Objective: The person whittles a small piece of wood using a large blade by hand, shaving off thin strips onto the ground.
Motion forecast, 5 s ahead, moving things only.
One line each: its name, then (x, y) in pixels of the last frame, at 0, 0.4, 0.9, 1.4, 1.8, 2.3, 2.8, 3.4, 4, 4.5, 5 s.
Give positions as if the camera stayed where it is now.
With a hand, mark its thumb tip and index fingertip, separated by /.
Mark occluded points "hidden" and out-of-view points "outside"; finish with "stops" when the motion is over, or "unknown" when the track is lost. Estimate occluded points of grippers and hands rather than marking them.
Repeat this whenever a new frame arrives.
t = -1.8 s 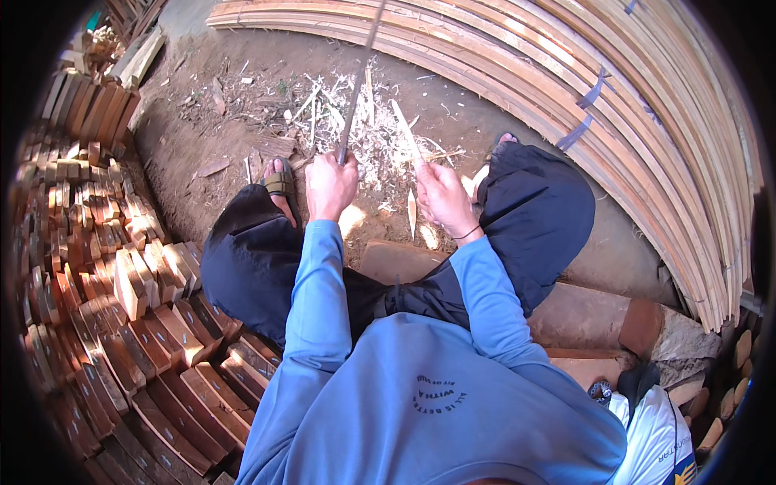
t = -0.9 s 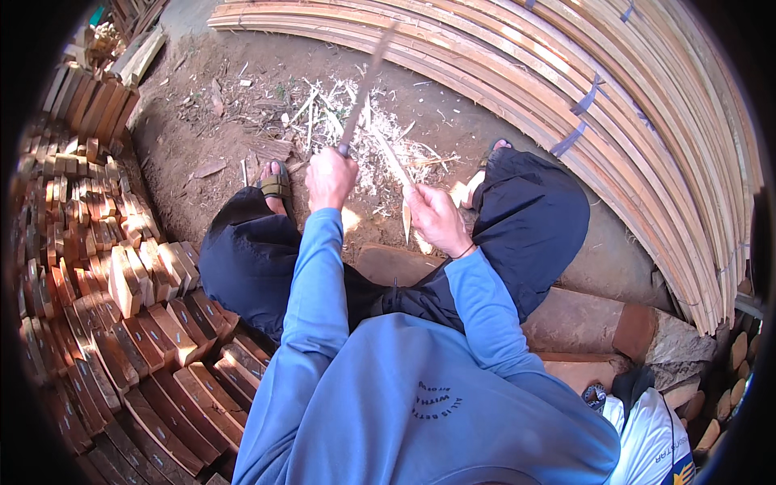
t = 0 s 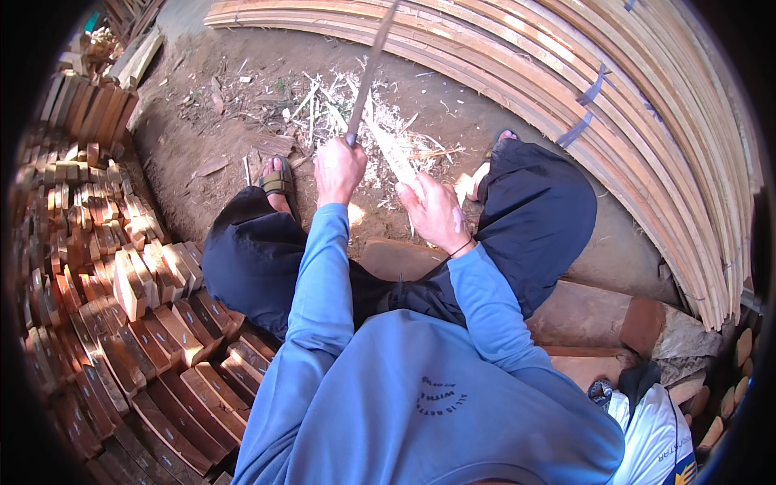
long steel machete: (369, 73) (374, 78) (420, 96) (334, 82) (410, 108) (420, 113) (352, 79) (442, 108) (416, 85) (427, 100) (428, 95)
small pointed pale wood piece: (398, 161) (409, 149) (415, 144) (412, 145) (417, 139) (421, 136) (416, 139) (431, 130) (428, 134) (423, 133) (418, 137)
left hand: (357, 146)/(349, 154) (355, 161)/(348, 169) (375, 170)/(367, 174) (335, 150)/(330, 161) (361, 190)/(353, 193) (365, 186)/(354, 192) (345, 160)/(337, 173) (378, 181)/(370, 180) (374, 167)/(366, 171) (376, 175)/(368, 179) (372, 170)/(365, 171)
right hand: (402, 184)/(413, 184) (409, 174)/(422, 172) (412, 167)/(424, 165) (415, 175)/(425, 172) (415, 162)/(427, 160) (417, 160)/(428, 163) (415, 165)/(425, 162) (423, 154)/(432, 161) (420, 152)/(430, 155) (418, 157)/(429, 159) (415, 162)/(427, 167)

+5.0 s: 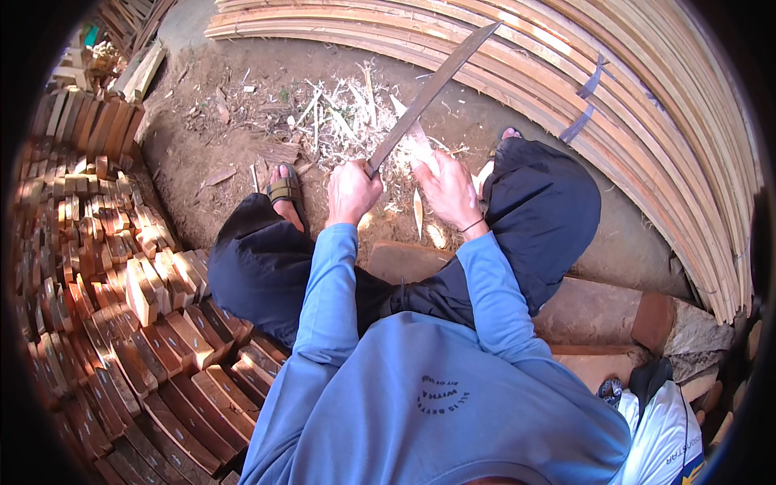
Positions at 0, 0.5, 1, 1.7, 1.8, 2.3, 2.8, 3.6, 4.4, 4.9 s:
long steel machete: (426, 97) (411, 86) (357, 84) (415, 105) (414, 100) (360, 86) (400, 92) (429, 116) (392, 92) (387, 104)
left hand: (375, 175)/(368, 176) (362, 162)/(357, 161) (342, 159)/(337, 172) (366, 184)/(356, 184) (365, 178)/(354, 179) (345, 163)/(339, 173) (361, 173)/(352, 176) (376, 190)/(364, 193) (367, 173)/(353, 181) (362, 182)/(349, 186)
right hand: (415, 164)/(428, 169) (409, 174)/(420, 179) (412, 167)/(422, 165) (415, 170)/(425, 168) (415, 168)/(425, 168) (413, 168)/(426, 165) (413, 175)/(422, 172) (434, 155)/(426, 183) (441, 153)/(422, 181) (427, 164)/(418, 193)

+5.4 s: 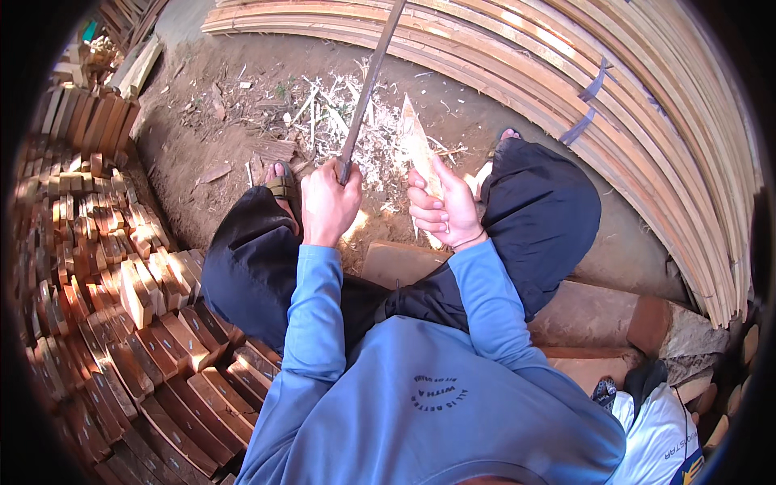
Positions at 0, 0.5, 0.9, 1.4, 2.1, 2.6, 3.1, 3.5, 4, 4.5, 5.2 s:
long steel machete: (369, 87) (420, 114) (340, 98) (415, 102) (365, 86) (380, 84) (427, 107) (409, 86) (338, 81) (406, 102) (358, 88)
small pointed pale wood piece: (420, 149) (422, 142) (411, 141) (423, 135) (420, 138) (405, 146) (423, 128) (415, 146) (406, 155) (417, 142) (419, 137)
left hand: (355, 167)/(345, 177) (363, 196)/(352, 192) (339, 167)/(329, 179) (374, 185)/(365, 195) (358, 165)/(351, 178) (364, 166)/(356, 173) (376, 189)/(365, 196) (375, 175)/(368, 178) (342, 153)/(338, 165) (366, 186)/(358, 193) (350, 166)/(344, 175)
right hand: (436, 154)/(421, 185) (430, 159)/(422, 190) (419, 165)/(425, 177) (419, 159)/(428, 169) (427, 153)/(425, 177) (417, 166)/(420, 194) (423, 151)/(424, 174) (416, 166)/(423, 188) (416, 185)/(423, 197) (414, 168)/(427, 167) (418, 165)/(420, 171)

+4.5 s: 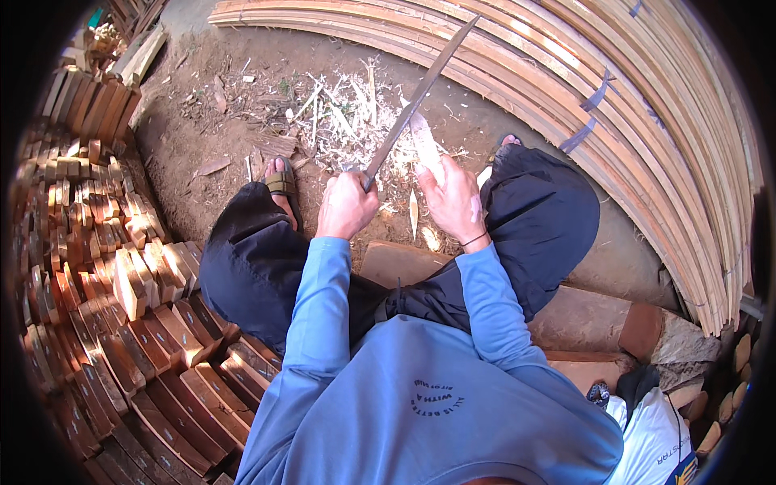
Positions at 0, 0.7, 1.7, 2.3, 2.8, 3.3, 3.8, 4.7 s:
long steel machete: (415, 102) (368, 85) (430, 110) (435, 112) (405, 94) (364, 86) (390, 89) (448, 116)
small pointed pale wood piece: (424, 142) (426, 136) (437, 145) (433, 144) (430, 150) (442, 137) (412, 148) (428, 136)
left hand: (371, 183)/(362, 190) (356, 162)/(348, 172) (380, 179)/(370, 181) (385, 179)/(374, 181) (372, 173)/(365, 182) (358, 161)/(352, 174) (365, 170)/(353, 177) (381, 188)/(369, 188)
right hand: (422, 166)/(433, 167) (425, 164)/(426, 171) (441, 150)/(434, 175) (437, 147)/(433, 171) (436, 148)/(430, 172) (449, 152)/(441, 177) (424, 165)/(424, 190) (429, 154)/(429, 177)

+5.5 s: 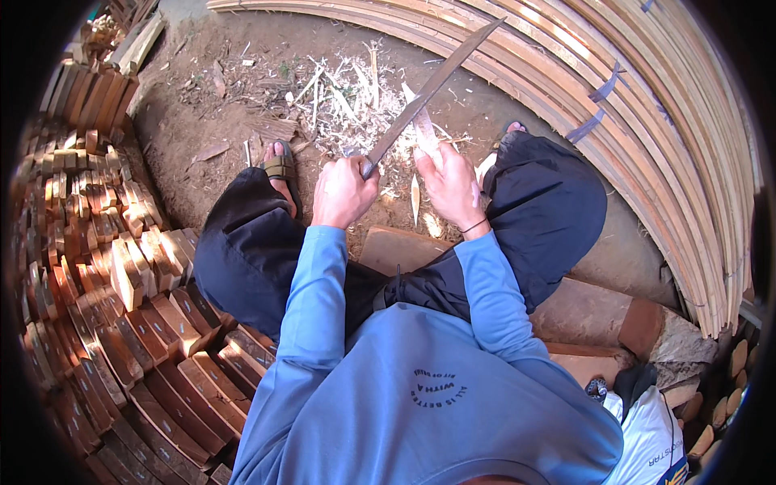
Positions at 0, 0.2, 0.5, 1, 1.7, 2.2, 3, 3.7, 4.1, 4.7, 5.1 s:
long steel machete: (426, 95) (428, 82) (437, 81) (387, 77) (395, 78) (425, 101) (375, 79) (373, 80) (430, 99) (363, 80) (419, 102)
small pointed pale wood piece: (424, 129) (424, 126) (426, 129) (413, 134) (411, 148) (421, 135) (422, 141) (425, 138) (423, 139) (415, 160) (424, 140)
left hand: (374, 170)/(365, 174) (382, 163)/(372, 169) (379, 154)/(369, 158) (359, 155)/(350, 168) (359, 154)/(349, 156) (369, 174)/(360, 180) (360, 158)/(350, 165) (364, 161)/(352, 174) (375, 174)/(365, 176) (350, 148)/(342, 154) (367, 173)/(358, 176)
right hand: (418, 153)/(428, 155) (417, 154)/(427, 160) (419, 161)/(426, 164) (411, 162)/(423, 157) (411, 180)/(422, 179) (426, 149)/(422, 170) (430, 146)/(424, 171) (431, 141)/(425, 165) (430, 146)/(426, 167) (434, 167)/(435, 191) (432, 150)/(429, 171)

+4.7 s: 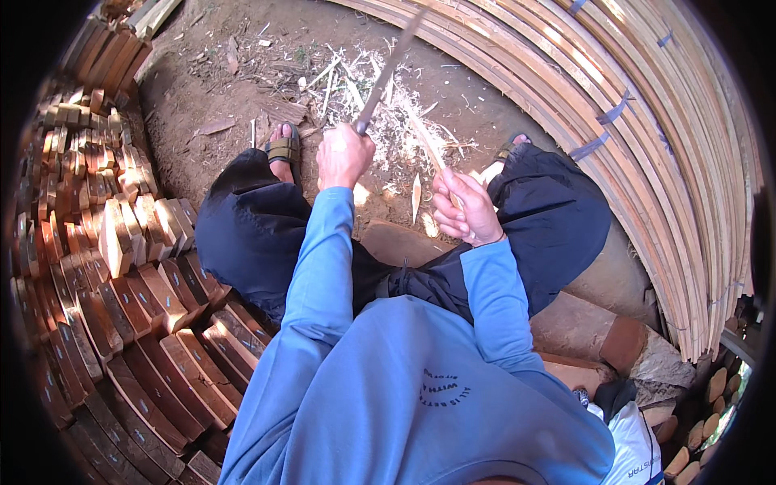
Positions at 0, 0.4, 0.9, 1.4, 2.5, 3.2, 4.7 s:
long steel machete: (387, 73) (440, 101) (377, 69) (449, 98) (392, 68) (470, 117) (453, 94)
small pointed pale wood piece: (432, 155) (442, 137) (429, 142) (438, 127) (445, 135) (454, 133) (446, 141)
left hand: (364, 137)/(354, 143) (380, 163)/(370, 166) (364, 140)/(354, 147) (384, 164)/(371, 169) (372, 133)/(360, 144) (394, 168)/(378, 164) (384, 157)/(372, 160)
right hand: (450, 164)/(448, 187) (448, 148)/(443, 167) (439, 162)/(434, 181) (436, 152)/(438, 171) (467, 152)/(453, 182) (467, 142)/(453, 166) (458, 145)/(442, 173)

